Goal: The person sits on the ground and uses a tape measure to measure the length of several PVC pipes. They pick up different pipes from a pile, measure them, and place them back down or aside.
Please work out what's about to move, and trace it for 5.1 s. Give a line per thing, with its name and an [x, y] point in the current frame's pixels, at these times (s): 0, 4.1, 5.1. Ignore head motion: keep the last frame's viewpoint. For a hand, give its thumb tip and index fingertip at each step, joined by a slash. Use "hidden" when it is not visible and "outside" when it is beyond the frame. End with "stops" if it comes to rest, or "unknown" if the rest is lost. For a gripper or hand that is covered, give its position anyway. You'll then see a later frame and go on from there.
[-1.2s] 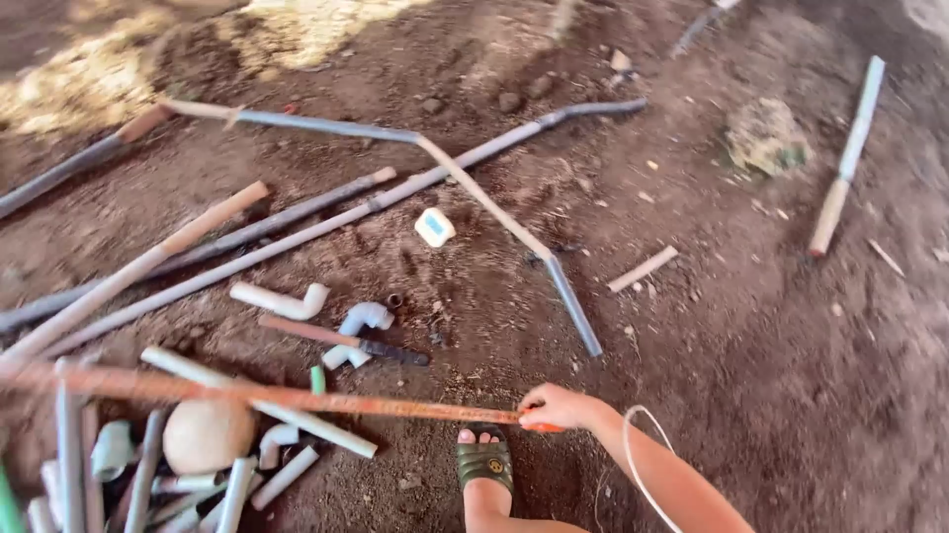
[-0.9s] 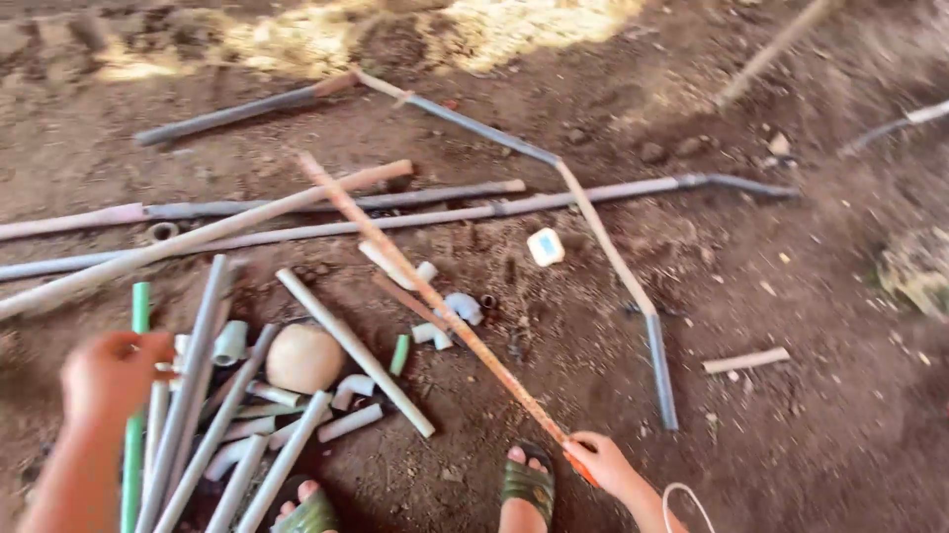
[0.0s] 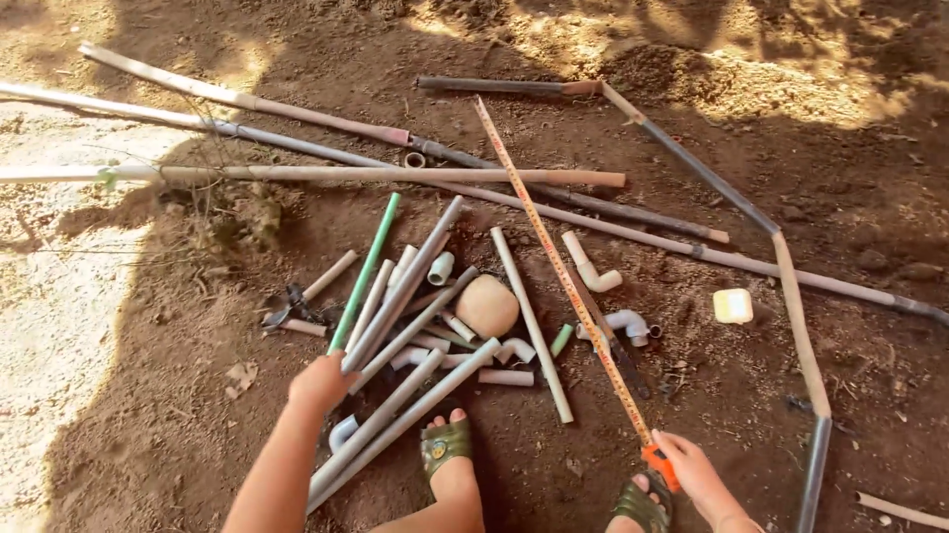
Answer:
orange tape measure: [660, 466] hidden [625, 452]
longer gray PVC pipe: [403, 284] [727, 83] [733, 121]
left hand: [358, 374]/[341, 369] [605, 250]/[608, 268] [641, 255]/[643, 263]

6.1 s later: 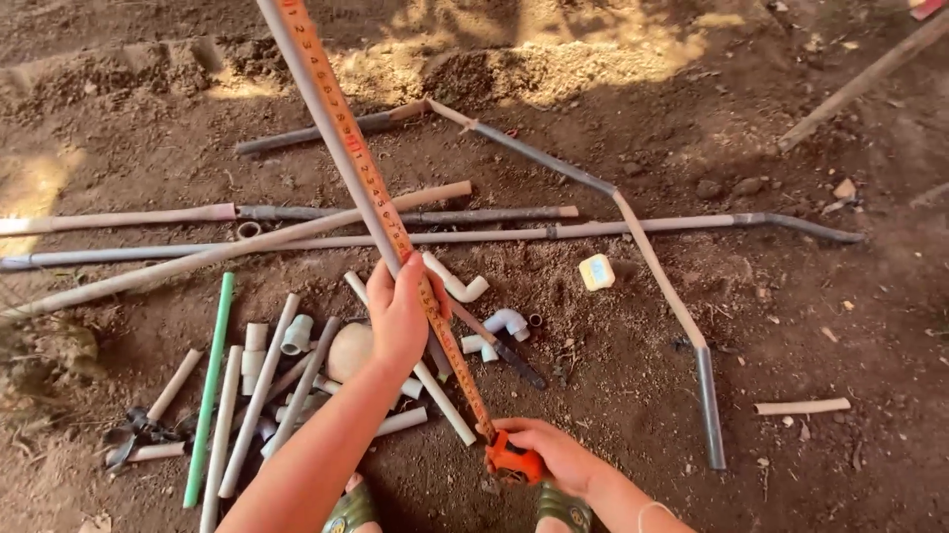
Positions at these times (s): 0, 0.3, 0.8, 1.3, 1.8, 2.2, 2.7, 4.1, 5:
orange tape measure: [513, 460] [514, 458] [512, 464] [516, 464] [506, 457] [497, 440] [497, 451] [577, 429] [657, 451]
longer gray PVC pipe: [353, 178] [358, 195] [361, 197] [347, 199] [361, 202] [407, 208] [427, 199] [430, 318] hidden
left hand: [417, 255]/[422, 274] [418, 258]/[422, 276] [420, 265]/[428, 281] [407, 261]/[412, 273] [425, 282]/[432, 284] [460, 307]/[461, 322] [474, 321]/[477, 334] [438, 379]/[423, 390] unknown
right hand: [511, 440]/[488, 429] [508, 438]/[489, 427] [506, 445]/[486, 434] [519, 445]/[481, 427] [509, 436]/[477, 422] [504, 418]/[474, 401] [495, 422]/[471, 415] [578, 398]/[562, 413] [657, 420]/[652, 444]

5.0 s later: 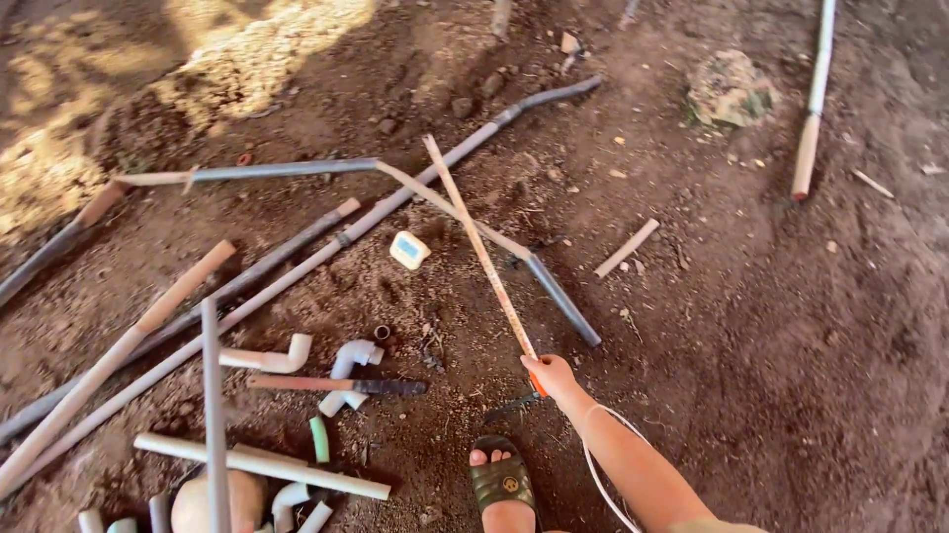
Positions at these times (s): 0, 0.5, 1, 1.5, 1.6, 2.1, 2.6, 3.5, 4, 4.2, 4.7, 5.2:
orange tape measure: [537, 382] [564, 373] [565, 371] [490, 436] [479, 443] [472, 451] [459, 460] outside outside outside outside outside
longer gray PVC pipe: hidden hidden [199, 462] [202, 440] [195, 428] [170, 404] [158, 391] [115, 342] [59, 360] [43, 367] [78, 358] [81, 362]
right hand: [523, 356]/[531, 378] [550, 356]/[561, 357] [549, 371]/[551, 368] [476, 421]/[464, 432] [462, 428]/[443, 438] [452, 433]/[441, 439] [436, 442]/[417, 453] [321, 529]/[302, 500] [285, 529]/[284, 485] [274, 532]/[263, 497] [287, 532]/[275, 497] [286, 528]/[274, 509]

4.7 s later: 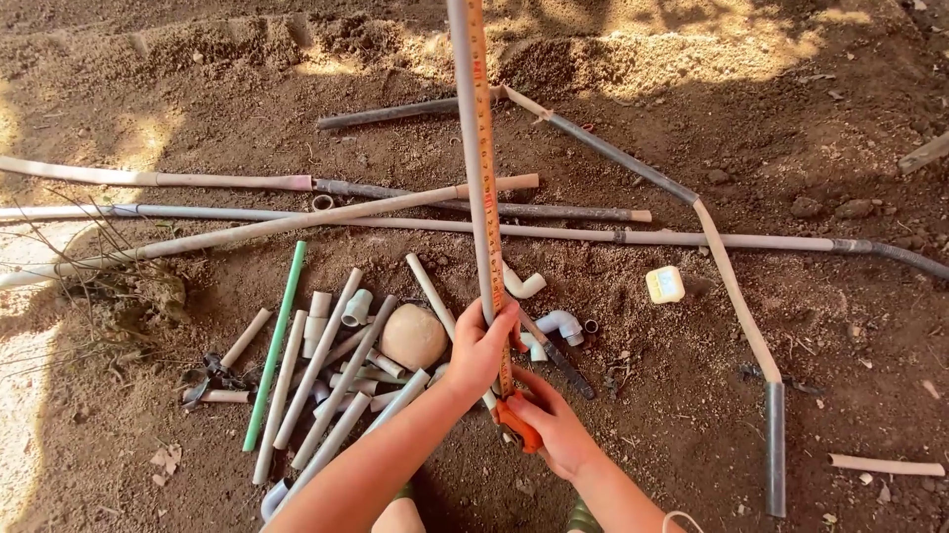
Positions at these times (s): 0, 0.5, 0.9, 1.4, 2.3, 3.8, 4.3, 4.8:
orange tape measure: [517, 425] [517, 427] [519, 431] [539, 448] [574, 443] [545, 453] [545, 464] [558, 462]
longer gray PVC pipe: [474, 185] [470, 189] [476, 194] [418, 275] [319, 315] [302, 314] stops
left hand: [516, 304]/[513, 319] [510, 305]/[505, 321] [517, 309]/[495, 333] [432, 355]/[426, 372] [311, 420]/[298, 424] [272, 413]/[262, 417] [269, 406]/[257, 407] [265, 422]/[264, 453]
right hand: [508, 399]/[504, 369] [508, 396]/[500, 376] [524, 384]/[495, 388] [537, 409]/[525, 403] [572, 413]/[563, 434] [539, 414]/[540, 428] [538, 415]/[540, 426] [552, 420]/[554, 430]

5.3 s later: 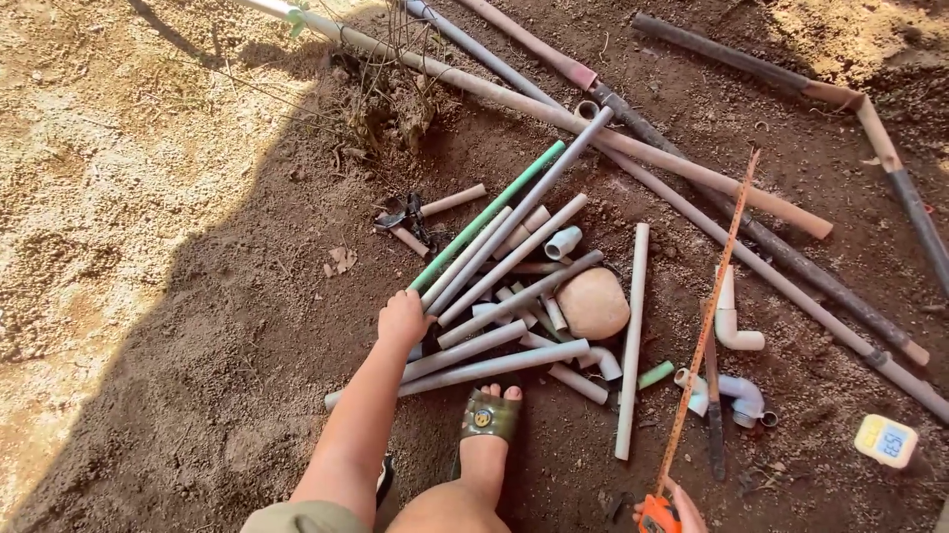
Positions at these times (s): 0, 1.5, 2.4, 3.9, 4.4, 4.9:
orange tape measure: [658, 515] outside outside hidden hidden [628, 506]
shorter dirty gray-brown PVC pipe: [520, 299] [520, 299] [511, 300] [636, 243] [635, 232] [650, 238]
left hand: [435, 317]/[413, 303] [436, 313]/[417, 300] [444, 362]/[436, 336] [654, 256]/[662, 241] [648, 242]/[659, 224] [679, 243]/[693, 226]
right hand: [678, 476]/[665, 482] [691, 511]/[672, 501] [696, 517]/[676, 496] unknown

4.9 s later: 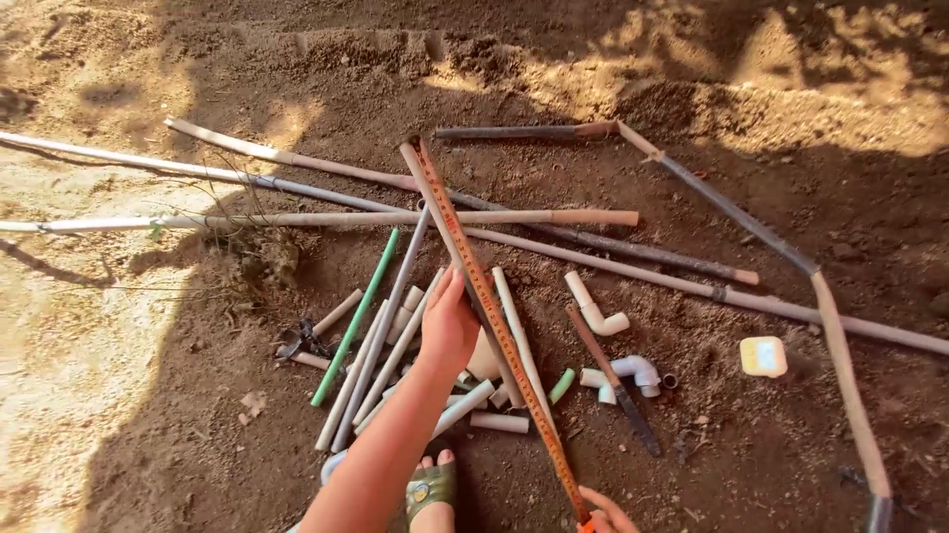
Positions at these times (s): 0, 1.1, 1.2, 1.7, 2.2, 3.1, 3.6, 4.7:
orange tape measure: [589, 524] outside outside [629, 527] outside [613, 501] [594, 485] [600, 516]
shorter dirty gray-brown PVC pipe: [463, 278] [492, 266] [494, 268] [487, 263] [464, 264] [478, 285] [510, 309] [538, 350]
left hand: [460, 273]/[472, 258] [520, 273]/[520, 255] [528, 276]/[525, 255] [522, 271]/[515, 246] [498, 274]/[493, 248] [514, 297]/[503, 271] [544, 328]/[521, 305] [576, 358]/[559, 335]
right hand: [594, 521]/[584, 490] [620, 513]/[610, 488] [625, 515]/[615, 489] [617, 505]/[613, 490] [616, 512]/[606, 481] [609, 488]/[596, 453] [601, 461]/[581, 437] [593, 494]/[584, 471]

